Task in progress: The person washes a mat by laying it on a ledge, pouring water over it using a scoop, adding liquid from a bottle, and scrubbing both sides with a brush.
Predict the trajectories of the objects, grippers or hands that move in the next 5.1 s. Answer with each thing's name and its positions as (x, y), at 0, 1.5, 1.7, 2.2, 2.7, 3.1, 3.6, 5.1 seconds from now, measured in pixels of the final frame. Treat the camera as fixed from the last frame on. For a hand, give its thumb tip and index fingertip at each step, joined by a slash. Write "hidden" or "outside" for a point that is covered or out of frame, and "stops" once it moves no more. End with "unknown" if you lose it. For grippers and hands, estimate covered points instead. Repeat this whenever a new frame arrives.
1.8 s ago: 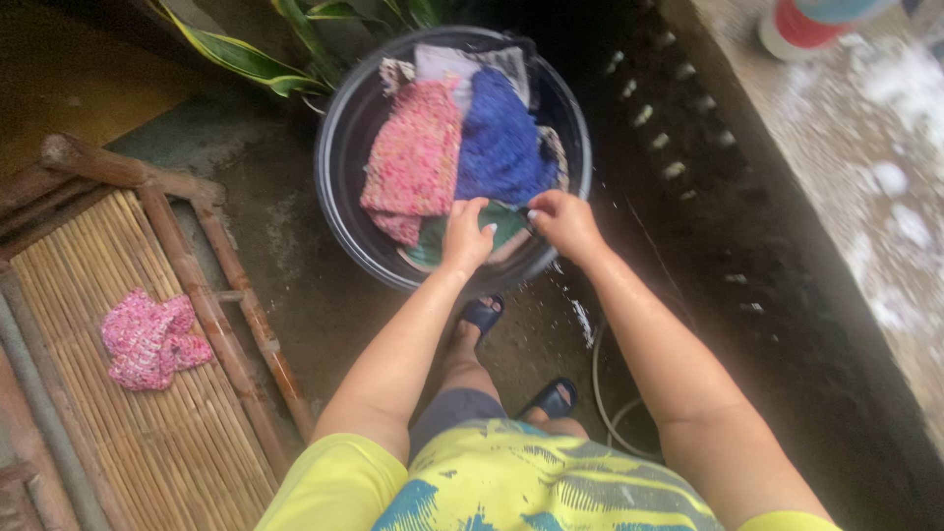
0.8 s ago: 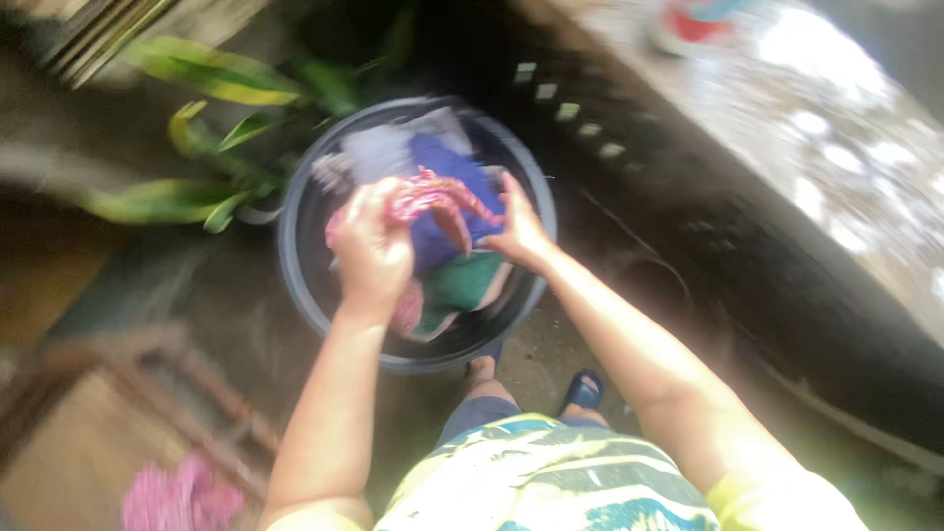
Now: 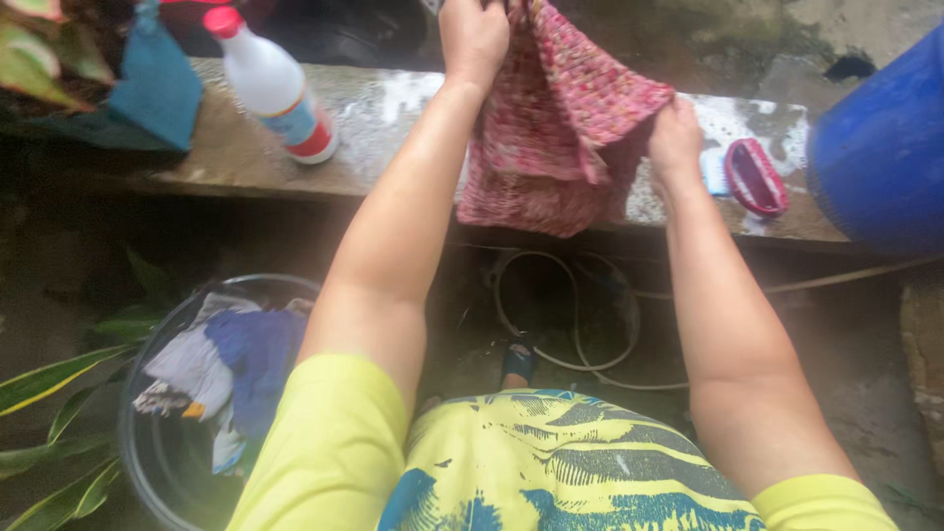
pink woven mat: (558, 125) (620, 47) (581, 138) (587, 155) (581, 133) stops
pink water scoop: hidden hidden hidden hidden outside outside outside (938, 145)
left hand: (496, 4)/(491, 1) outside (418, 115)/(427, 101) (425, 185)/(429, 159) (523, 180)/(521, 129) (700, 191)/(731, 148) (879, 162)/(933, 114) (825, 118)/(850, 89)
right hand: (655, 104)/(645, 102) (785, 64)/(794, 57) (743, 182)/(755, 173) (738, 216)/(753, 205) outside (915, 157)/(922, 160) (883, 158)/(891, 149) outside

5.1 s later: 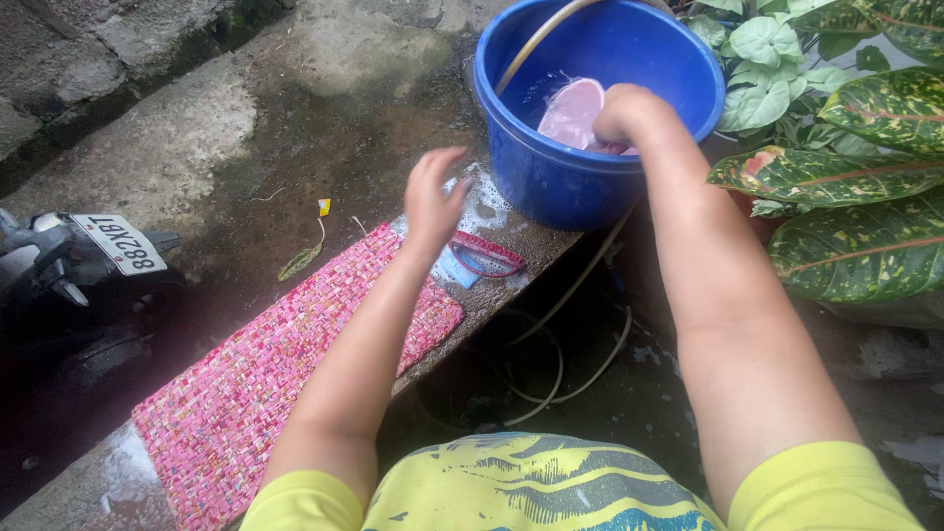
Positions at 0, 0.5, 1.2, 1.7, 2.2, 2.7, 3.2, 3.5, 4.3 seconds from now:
pink water scoop: (575, 118) (535, 108) (191, 297) (115, 354) (254, 243) (272, 250) (221, 294) (272, 253) (625, 139)
blue soap bar: (459, 267) (459, 267) (459, 267) (459, 267) (459, 267) (459, 267) (459, 267) (459, 267) (492, 279)
left hand: (473, 182)/(466, 154) (380, 307)/(352, 278) (355, 341)/(339, 316) (250, 376)/(206, 363) (363, 318)/(324, 288) (371, 338)/(350, 304) (340, 325)/(336, 313) (372, 279)/(368, 271) (501, 258)/(513, 238)
right hand: (607, 139)/(610, 138) (616, 76)/(625, 39) (273, 294)/(281, 296) (210, 335)/(213, 333) (319, 237)/(326, 252) (335, 262)/(337, 247) (284, 294)/(291, 291) (333, 264)/(341, 257) (572, 138)/(562, 139)

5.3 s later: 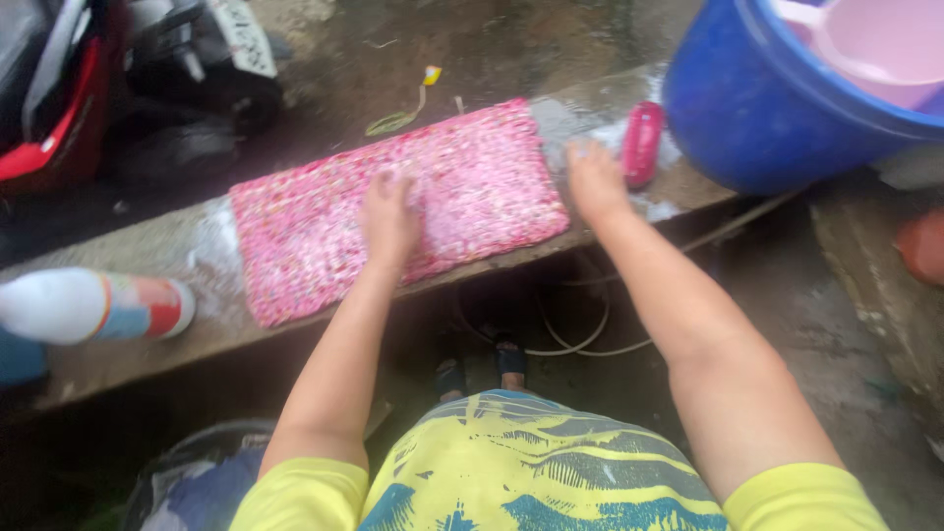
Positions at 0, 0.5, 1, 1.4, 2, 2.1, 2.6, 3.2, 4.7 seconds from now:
blue soap bar: (395, 189) (395, 181) (300, 221) (287, 274) (323, 204) (351, 159) (370, 257) (380, 147) hidden
left hand: (417, 201)/(412, 178) (349, 270)/(300, 249) (315, 293)/(270, 264) (291, 275)/(258, 252) (346, 255)/(315, 231) (344, 257)/(315, 230) (343, 258)/(314, 231) (342, 261)/(316, 235) (256, 264)/(178, 288)
right hand: (576, 172)/(573, 142) (390, 207)/(387, 179) (331, 220)/(313, 201) (311, 286)/(291, 262) (348, 204)/(330, 189) (375, 166)/(358, 153) (387, 255)/(371, 241) (394, 157)/(385, 145) (569, 168)/(559, 133)

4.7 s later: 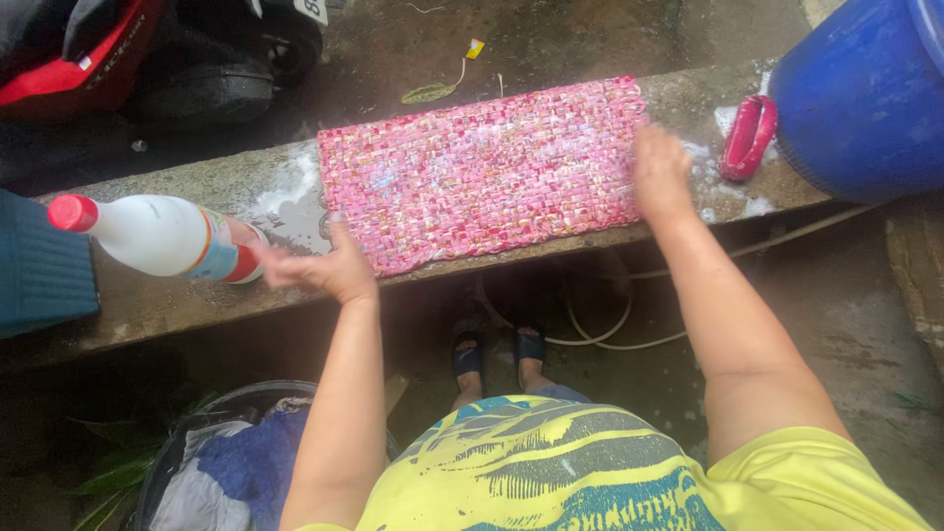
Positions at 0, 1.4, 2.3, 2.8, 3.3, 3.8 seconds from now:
white bottle with red cap: (165, 237) (352, 172) (217, 200) (232, 232) stops
dark pink scrub brush: (748, 137) (532, 144) (557, 163) stops
beige water hose: (782, 239) (782, 239) (782, 239) (769, 271) (766, 282) (770, 286)
left hand: (339, 220)/(264, 234) (362, 181)/(375, 128) (276, 197)/(174, 205) (433, 173)/(390, 156) (783, 154)/(827, 115) (822, 129)/(836, 113)
right hand: (649, 165)/(646, 129) (544, 159)/(557, 119) (662, 172)/(681, 143) (853, 217)/(883, 213) (858, 215)/(862, 207) (910, 220)/(904, 213)

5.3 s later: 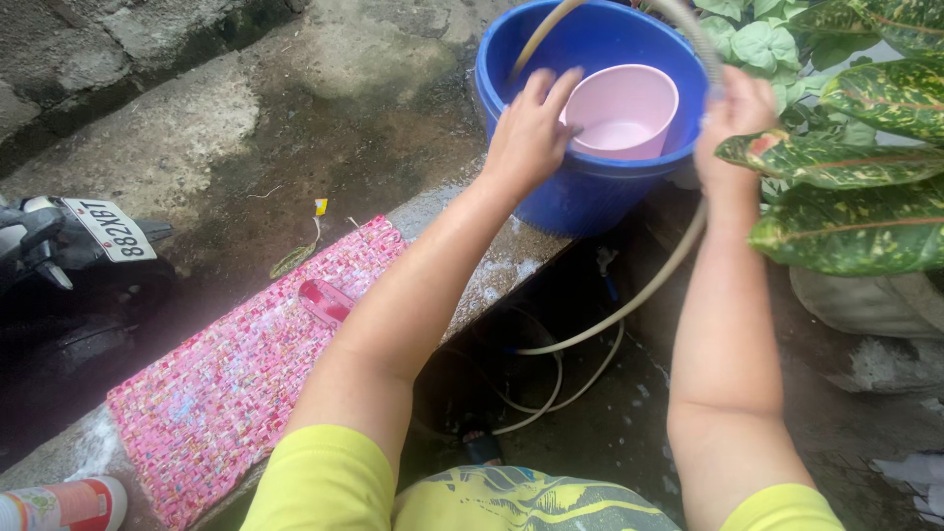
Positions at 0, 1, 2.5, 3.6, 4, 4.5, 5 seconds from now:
beige water hose: (693, 229) (683, 260) (594, 220) (577, 286) stops
large blue bucket: (593, 115) (593, 115) (593, 115) (593, 115) (572, 132) (594, 129) (587, 135)
left hand: (579, 131)/(577, 85) (577, 34)/(581, 9) (474, 68)/(488, 12) (534, 208)/(509, 154) (546, 199)/(530, 165) (554, 228)/(531, 170) (280, 385)/(261, 363)
right hand: (723, 101)/(720, 72) (709, 200)/(723, 179) (664, 117)/(656, 112) (604, 242)/(642, 218) (618, 203)/(637, 186) (634, 217)/(672, 205) (378, 313)/(365, 289)

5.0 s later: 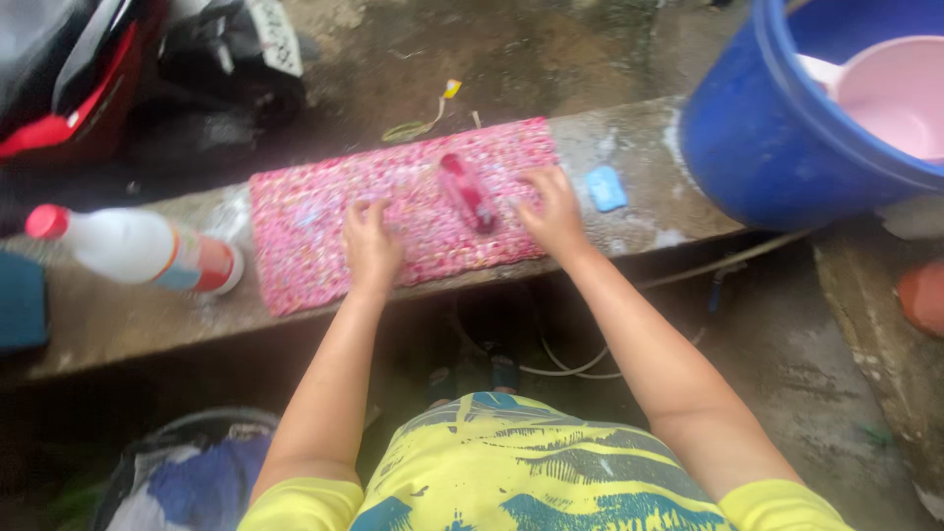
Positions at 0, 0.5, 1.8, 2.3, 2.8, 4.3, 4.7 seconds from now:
pink woven mat: (413, 215) (413, 215) (413, 215) (413, 215) (400, 190) (411, 202) (455, 189)
white bottle with red cap: (145, 251) (145, 251) (167, 213) (117, 222) (134, 234) stops
dark pink scrub brush: (466, 193) (327, 228) (243, 172) (252, 172) (222, 239) (385, 188) (321, 239)
left hand: (395, 231)/(391, 203) (315, 285)/(287, 258) (272, 252)/(187, 264) (205, 229)/(98, 254) (308, 284)/(304, 290) (314, 279)/(309, 266) (329, 261)/(330, 255)
right hand: (517, 207)/(520, 178) (347, 243)/(343, 224) (277, 181)/(268, 146) (284, 183)/(275, 147) (260, 237)/(256, 217) (408, 204)/(413, 176) (353, 244)/(361, 216)

